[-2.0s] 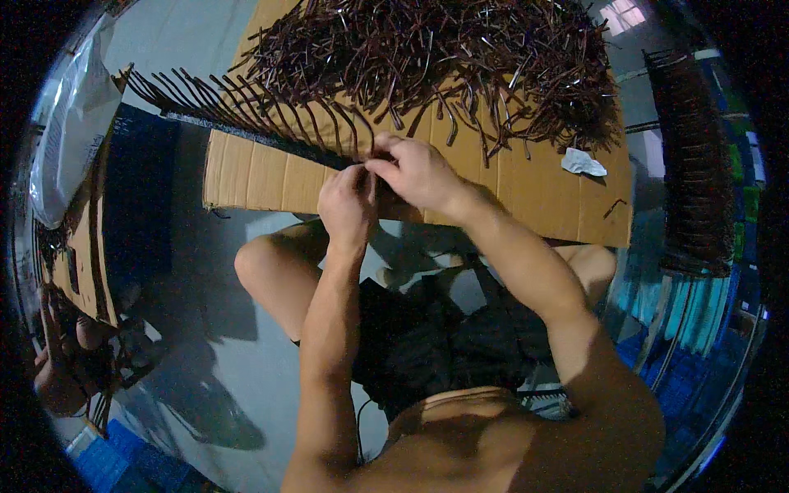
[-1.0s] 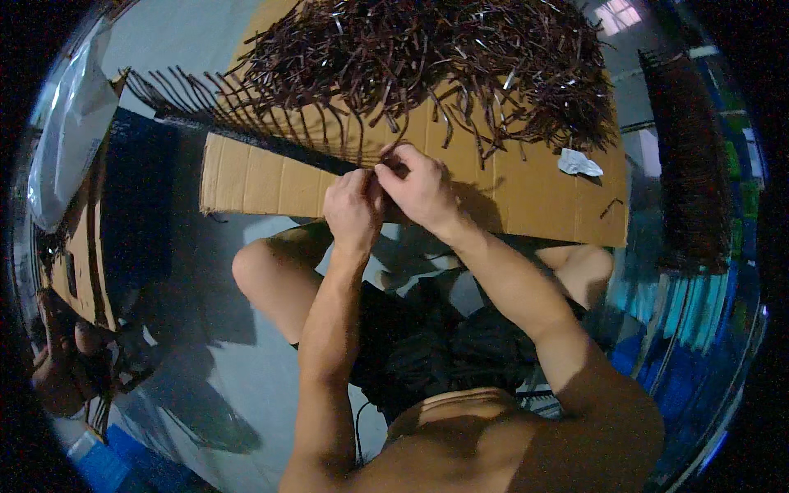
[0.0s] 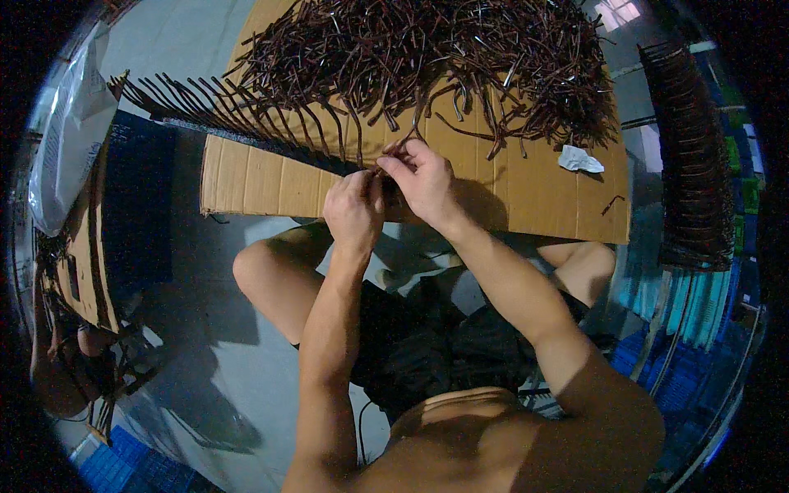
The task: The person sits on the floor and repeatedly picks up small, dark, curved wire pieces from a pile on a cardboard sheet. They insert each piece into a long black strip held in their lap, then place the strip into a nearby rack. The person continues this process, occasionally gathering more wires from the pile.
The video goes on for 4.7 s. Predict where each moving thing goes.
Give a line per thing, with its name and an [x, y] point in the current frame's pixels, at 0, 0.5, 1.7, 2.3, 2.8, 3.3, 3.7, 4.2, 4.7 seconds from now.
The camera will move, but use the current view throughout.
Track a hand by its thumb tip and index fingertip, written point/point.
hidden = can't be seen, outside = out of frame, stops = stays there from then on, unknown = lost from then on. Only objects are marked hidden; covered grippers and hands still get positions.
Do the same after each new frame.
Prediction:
long black strip: [271, 145] [265, 144] [270, 144] [265, 146] [267, 144] [260, 144] [378, 167] [617, 287] [662, 275]
dark curved wire piece: [338, 126] [330, 125] [322, 124] [315, 125] [314, 124] [311, 124] hidden hidden hidden
dark curved wire piece: [359, 128] [353, 127] [342, 125] [336, 125] [336, 124] [333, 125] hidden hidden hidden
dark curved wire piece: [413, 129] [376, 158] [359, 133] [354, 132] [353, 133] [349, 134] hidden hidden hidden
dark curved wire piece: hidden hidden [420, 138] [375, 143] [376, 142] [371, 143] hidden hidden hidden
left hand: [377, 178]/[372, 176] [369, 178]/[364, 179] [381, 182]/[373, 188] [379, 180]/[369, 183] [396, 187]/[383, 186] [377, 182]/[365, 179] [499, 211]/[487, 204] [514, 232]/[511, 200] [628, 271]/[629, 258]
right hand: [384, 158]/[387, 155] [384, 167]/[383, 156] [406, 156]/[403, 150] [416, 137]/[412, 129] [455, 106]/[460, 99] [416, 127]/[403, 115] [395, 215]/[390, 196] [651, 323]/[651, 307] [687, 279]/[684, 274]

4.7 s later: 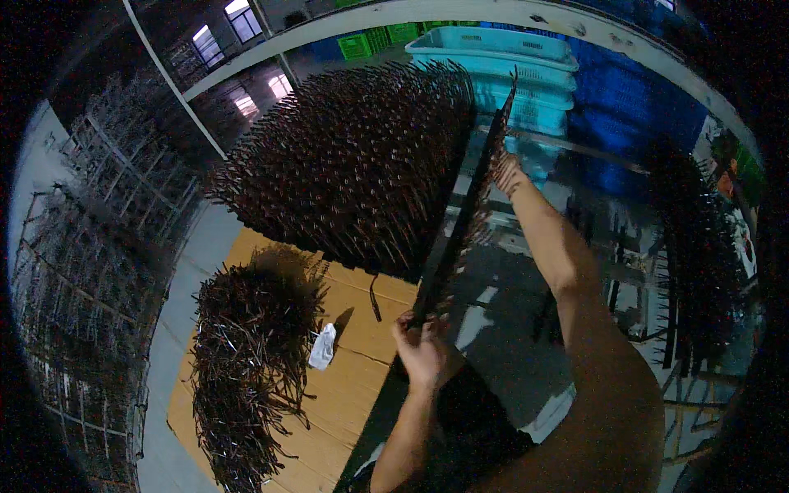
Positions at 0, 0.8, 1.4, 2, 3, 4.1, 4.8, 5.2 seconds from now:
long black strip: hidden hidden [648, 228] [549, 245] [331, 447] [324, 448] stops
bunch of dark curved wires: [250, 339] [250, 339] [250, 339] [250, 339] [250, 339] [262, 322] [242, 329] [210, 365]
left hand: [426, 323]/[413, 316] [413, 302]/[421, 301] [434, 359]/[440, 355] [449, 410]/[440, 382] outside [211, 353]/[225, 366] [211, 365]/[220, 368] [177, 408]/[185, 408]
right hand: [484, 145]/[480, 147] [629, 195]/[633, 188] [651, 187]/[656, 189] [568, 258]/[566, 260] [314, 460]/[313, 455] [225, 268]/[243, 256] [201, 323]/[205, 311] [162, 365]/[166, 359]

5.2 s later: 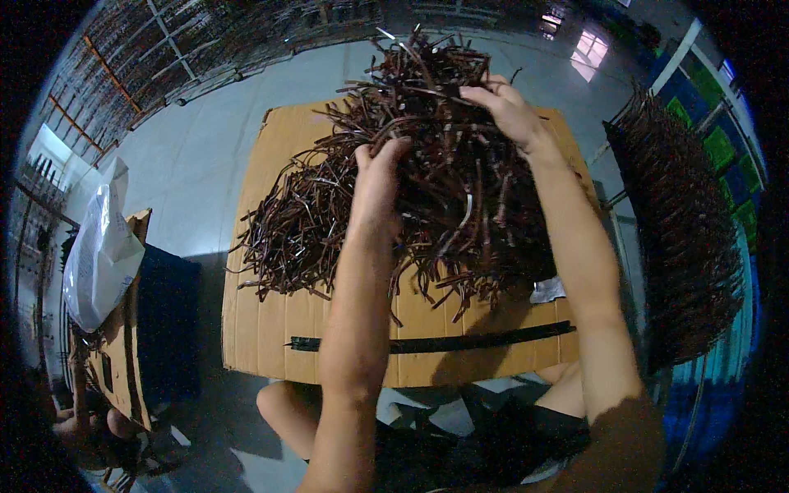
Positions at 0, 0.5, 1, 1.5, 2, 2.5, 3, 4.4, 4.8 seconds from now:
bunch of dark curved wires: [438, 148] [371, 177] [360, 192] [406, 201] [415, 199] [406, 209] stops
left hand: [405, 141]/[388, 146] [327, 182]/[343, 178] [311, 183]/[324, 183] [333, 191]/[335, 194] [348, 199]/[309, 185] [282, 336]/[278, 324] [303, 335]/[300, 329] [326, 338]/[321, 335] [325, 338]/[322, 335]
right hand: [458, 94]/[454, 93] [359, 137]/[386, 109] [352, 139]/[385, 119] [469, 137]/[473, 134] [478, 164]/[489, 155] [465, 301]/[467, 287] [395, 319]/[390, 305] [320, 319]/[326, 299] [317, 329]/[318, 325]

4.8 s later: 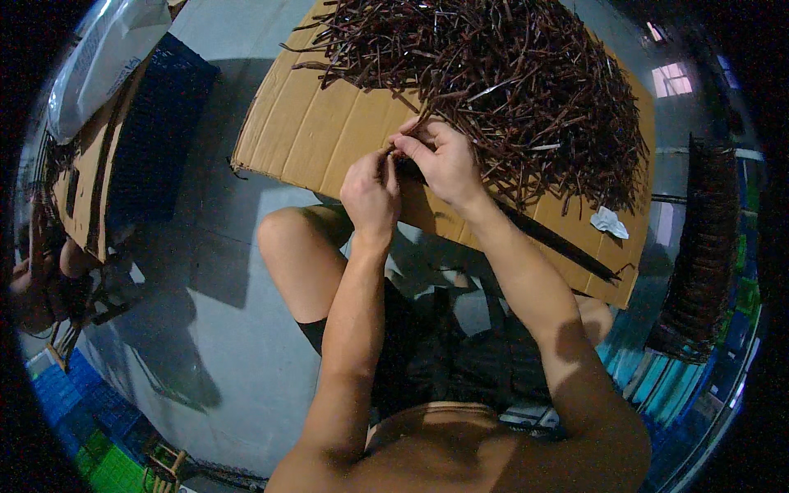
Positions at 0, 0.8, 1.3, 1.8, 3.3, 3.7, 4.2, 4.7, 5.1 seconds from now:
long black strip: [505, 214] [506, 213] [507, 215] [511, 218] [510, 217] [511, 218] [513, 219] [491, 207] [504, 210]
dark curved wire piece: [413, 127] [383, 108] [380, 117] [367, 120] [363, 121] [366, 121] [363, 115] [350, 108] [351, 104]
dark curved wire piece: hidden [428, 134] [426, 135] [425, 133] [390, 120] [392, 119] [388, 118] [376, 110] [375, 106]
dark curved wire piece: hidden hidden hidden hidden [431, 136] [434, 137] [408, 125] [391, 114] [392, 113]
dark curved wire piece: hidden hidden hidden hidden hidden hidden hidden [514, 97] [441, 143]
left hand: [391, 157]/[385, 154] [406, 163]/[398, 159] [404, 164]/[399, 160] [401, 166]/[396, 161] [410, 170]/[404, 169] [412, 170]/[404, 171] [407, 168]/[400, 170] [413, 165]/[404, 157] [412, 164]/[407, 163]
right hand: [399, 138]/[397, 135] [408, 140]/[418, 140] [404, 144]/[415, 145] [398, 147]/[410, 146] [419, 154]/[421, 145] [422, 154]/[424, 148] [422, 155]/[419, 143] [522, 102]/[522, 95] [448, 138]/[448, 138]

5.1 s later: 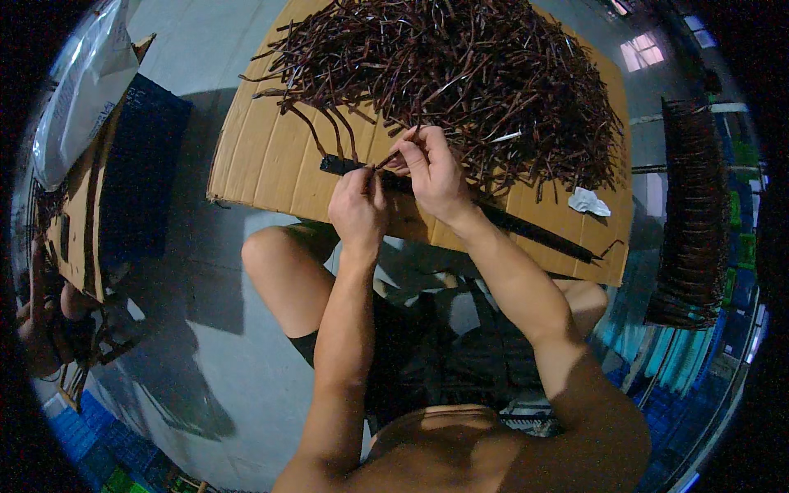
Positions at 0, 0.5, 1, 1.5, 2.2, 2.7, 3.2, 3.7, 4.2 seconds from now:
long black strip: [475, 206] [471, 207] [468, 205] [459, 201] [463, 205] [460, 202] [457, 201] [461, 200] [450, 198]
dark curved wire piece: [309, 124] [308, 126] [307, 128] [311, 117] [310, 121] [307, 117] [308, 121] [302, 120] [292, 119]
dark curved wire piece: [332, 123] [330, 124] [329, 127] [331, 117] [331, 121] [328, 118] [329, 120] [322, 119] [311, 116]
dark curved wire piece: [349, 127] [348, 128] [345, 130] [346, 119] [346, 122] [342, 119] [344, 123] [338, 121] [327, 118]
dark curved wire piece: [398, 149] [393, 150] [368, 137] [373, 126] [372, 128] [367, 124] [370, 128] [363, 126] [351, 123]
dark curved wire piece: hidden hidden hidden [423, 118] [405, 139] [382, 129] [404, 140] [379, 131] [370, 128]
right hand: [404, 143]/[405, 143] [402, 143]/[402, 142] [376, 165]/[380, 156] [426, 120]/[435, 120] [394, 153]/[397, 146] [386, 154]/[388, 144] [388, 154]/[394, 145] [385, 164]/[387, 144] [424, 102]/[428, 123]

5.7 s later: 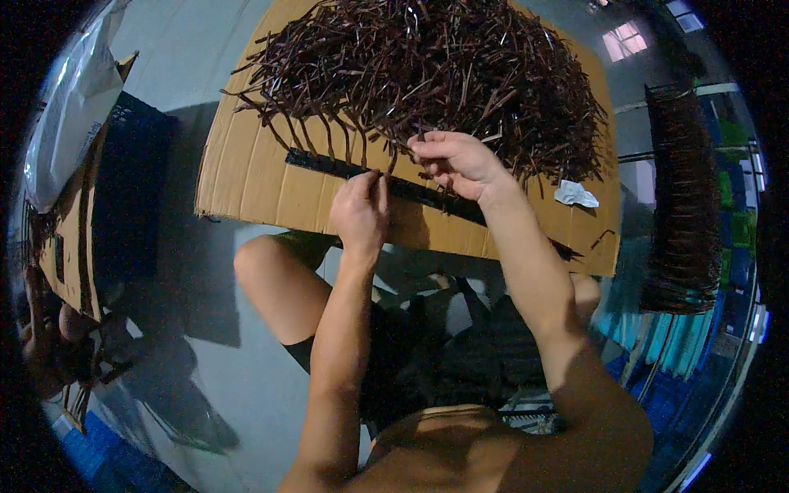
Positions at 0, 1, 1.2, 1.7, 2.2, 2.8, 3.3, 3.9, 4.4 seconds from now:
long black strip: [432, 198] [437, 201] [437, 201] [418, 193] [415, 193] [415, 195] [402, 192] stops
dark curved wire piece: [272, 128] [276, 131] [275, 129] [245, 119] [243, 120] [244, 121] [218, 126] [221, 116] [222, 118]
dark curved wire piece: [290, 127] [291, 129] [291, 127] [262, 119] [259, 117] [260, 119] [234, 122] [237, 113] [237, 115]
dark curved wire piece: [304, 128] [307, 130] [305, 129] [278, 122] [275, 121] [276, 122] [249, 126] [251, 117] [252, 118]
dark curved wire piece: [328, 131] [330, 133] [328, 132] [302, 126] [299, 126] [300, 128] [269, 129] [273, 121] [274, 123]
dark curved wire piece: [346, 134] [348, 136] [347, 135] [321, 130] [319, 130] [318, 131] [287, 132] [290, 124] [290, 126]
dark curved wire piece: [364, 139] [364, 139] [363, 139] [338, 133] [336, 133] [336, 135] [303, 134] [306, 128] [307, 128]
dark curved wire piece: [397, 152] [395, 148] [387, 149] [362, 138] [361, 137] [361, 139] [326, 137] [330, 132] [330, 132]
dark curved wire piece: hidden hidden hidden [430, 110] [394, 148] [394, 144] [349, 142] [354, 136] [354, 136]
left hand: [381, 178]/[375, 175] [381, 177]/[377, 177] [380, 181]/[374, 178] [377, 180]/[369, 175] [377, 175]/[369, 174] [376, 177]/[372, 175] [354, 174]/[345, 177] [373, 174]/[363, 172] [369, 175]/[362, 172]
right hand: [415, 146]/[413, 147] [378, 166]/[385, 161] [375, 172]/[381, 164] [441, 121]/[433, 116] [391, 154]/[386, 143] [387, 158]/[388, 150] [388, 168]/[384, 157] [393, 140]/[396, 137] [373, 157]/[372, 150]

